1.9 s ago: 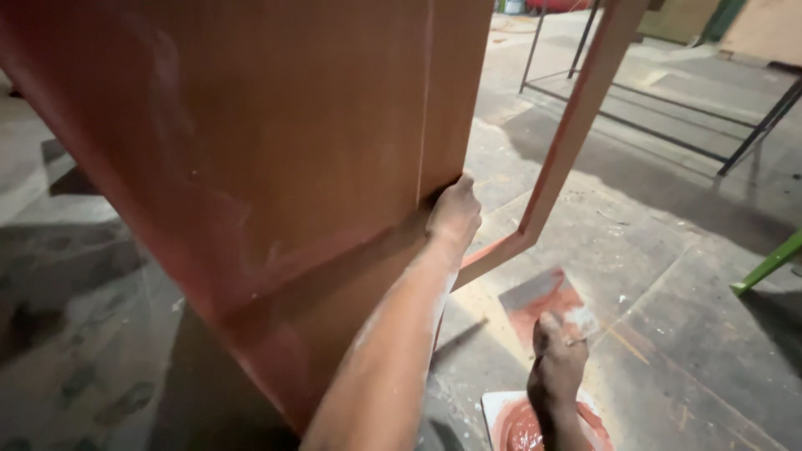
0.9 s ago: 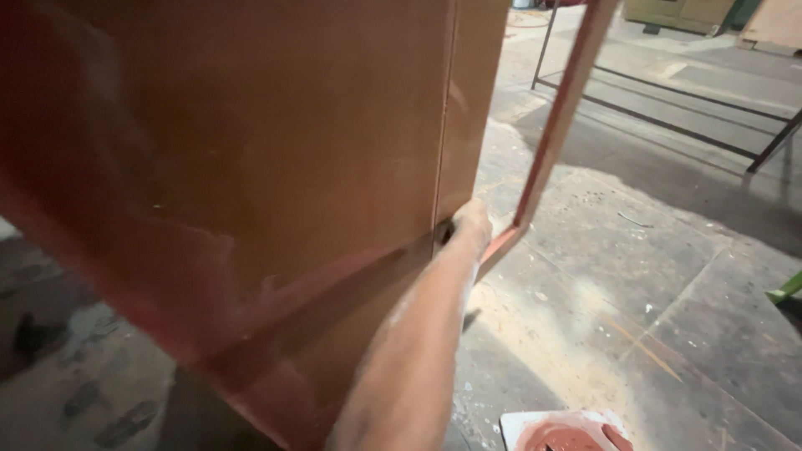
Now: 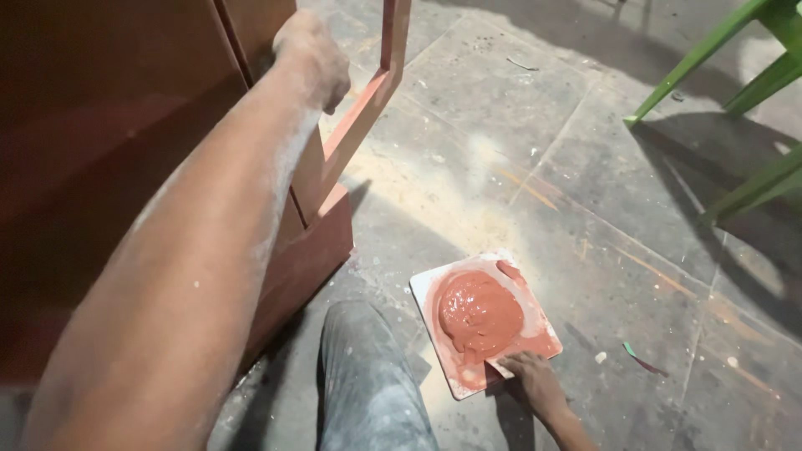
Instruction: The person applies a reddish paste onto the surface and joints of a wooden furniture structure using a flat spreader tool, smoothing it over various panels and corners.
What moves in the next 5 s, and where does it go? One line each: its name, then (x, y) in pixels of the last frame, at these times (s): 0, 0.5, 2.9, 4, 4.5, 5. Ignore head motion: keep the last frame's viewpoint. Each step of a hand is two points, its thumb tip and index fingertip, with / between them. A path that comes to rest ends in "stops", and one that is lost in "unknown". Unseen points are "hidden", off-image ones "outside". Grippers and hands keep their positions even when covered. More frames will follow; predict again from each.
flat metal putty spreader: (500, 366) (513, 367) outside outside outside outside
wooden cabinet door frame: (393, 44) (412, 54) outside outside outside outside
left hand: (324, 113)/(325, 96) (334, 114)/(334, 101) (343, 115)/(344, 104) (345, 71)/(360, 64) (344, 78)/(360, 72) (353, 117)/(346, 108)
right hand: (509, 383)/(501, 357) (529, 386)/(515, 364) outside outside outside outside

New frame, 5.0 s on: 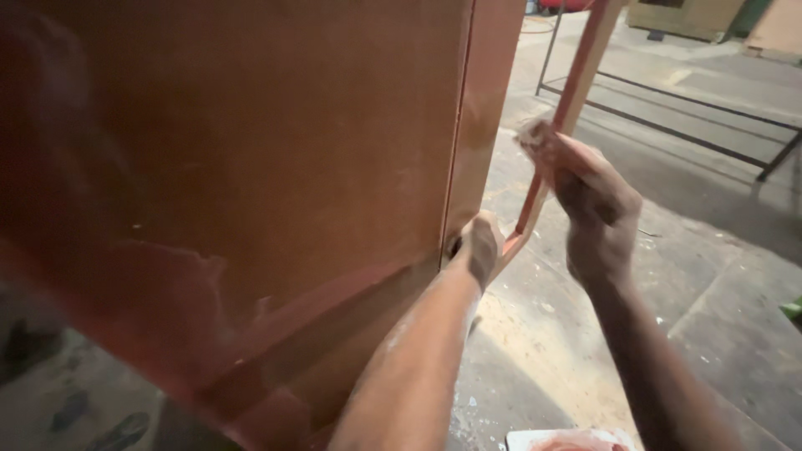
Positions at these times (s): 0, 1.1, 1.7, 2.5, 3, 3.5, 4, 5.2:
flat metal putty spreader: (539, 144) (436, 185) (398, 269) (385, 205) (483, 342) outside outside outside
wooden cabinet door frame: (571, 100) (482, 258) stops
left hand: (487, 251)/(481, 243) (432, 374)/(456, 374) (360, 443)/(370, 429) (350, 388)/(354, 369) (350, 396)/(359, 376) (403, 408)/(413, 399) outside/(444, 442) (375, 387)/(382, 366)
right hand: (554, 175)/(550, 147) (462, 212)/(427, 183) (408, 289)/(396, 270) (404, 230)/(389, 208) (498, 377)/(484, 345) outside outside outside/(506, 437)

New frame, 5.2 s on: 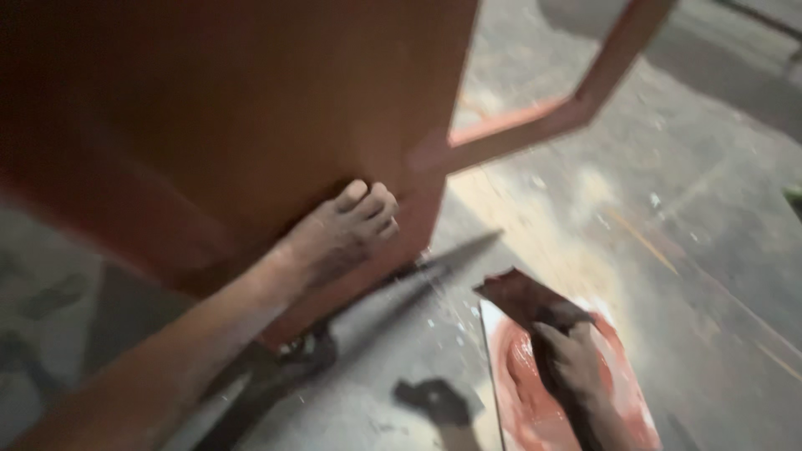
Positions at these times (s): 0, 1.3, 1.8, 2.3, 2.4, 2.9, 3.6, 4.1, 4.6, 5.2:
flat metal putty spreader: (529, 302) (351, 157) (342, 158) (348, 163) (328, 118) (349, 219) (316, 209) (378, 221) (350, 217) hidden
left hand: (373, 233)/(382, 212) (283, 234)/(292, 225) (281, 262)/(284, 256) (285, 260)/(289, 272) (284, 261)/(289, 270) (278, 272)/(279, 274) (274, 274)/(267, 274) (299, 283)/(295, 283) (292, 227)/(275, 232) unknown
right hand: (522, 319)/(510, 288) (365, 177)/(334, 146) (363, 178)/(346, 161) (368, 204)/(350, 182) (357, 161)/(327, 132) (361, 243)/(337, 216) (317, 228)/(338, 196) (377, 232)/(378, 231) (340, 233)/(337, 204) unknown

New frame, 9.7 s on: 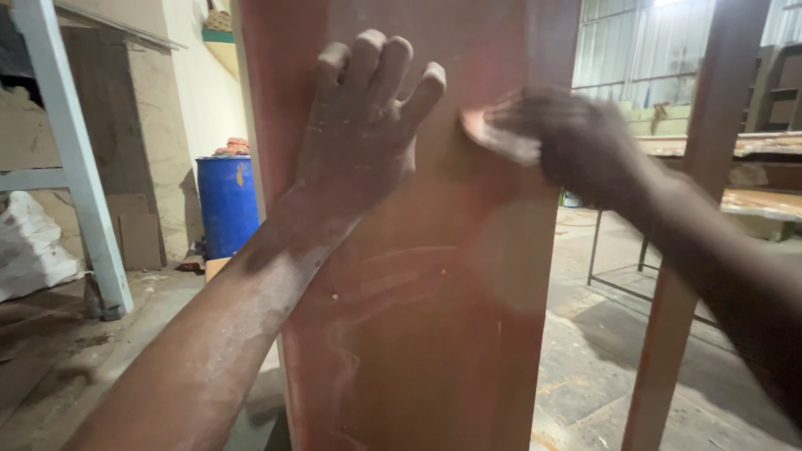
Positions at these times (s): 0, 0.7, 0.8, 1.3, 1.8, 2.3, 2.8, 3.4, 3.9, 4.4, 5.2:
flat metal putty spreader: (499, 133) outside outside (543, 10) (536, 77) (538, 132) (546, 75) (514, 38) (485, 4) (503, 289) outside
left hand: (396, 109)/(424, 75) (399, 107)/(431, 75) (400, 114)/(427, 84) (395, 99)/(423, 61) (384, 78)/(406, 39) (408, 111)/(427, 89) (408, 125)/(430, 98) (395, 125)/(427, 96) (401, 109)/(434, 70) (393, 111)/(425, 77) outside
right hand: (531, 124)/(490, 123) outside outside (558, 7)/outside (551, 77)/(539, 61) (555, 132)/(561, 147) (567, 85)/(542, 75) outside (533, 20)/(483, 40) (526, 292)/(499, 272) outside

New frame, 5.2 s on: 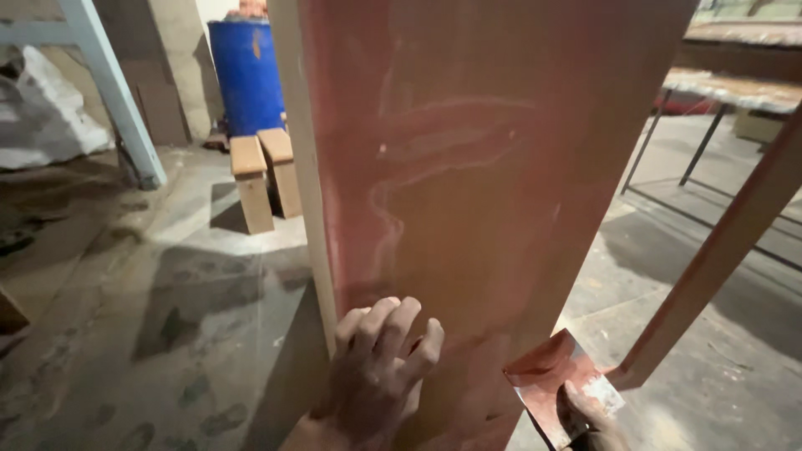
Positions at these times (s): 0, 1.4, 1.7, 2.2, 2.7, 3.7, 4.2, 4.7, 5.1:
flat metal putty spreader: (561, 386) outside outside outside outside outside outside outside outside
left hand: (412, 354)/(431, 330) outside outside outside outside outside outside outside outside
right hand: (564, 373)/(567, 342) outside outside outside outside outside outside outside outside

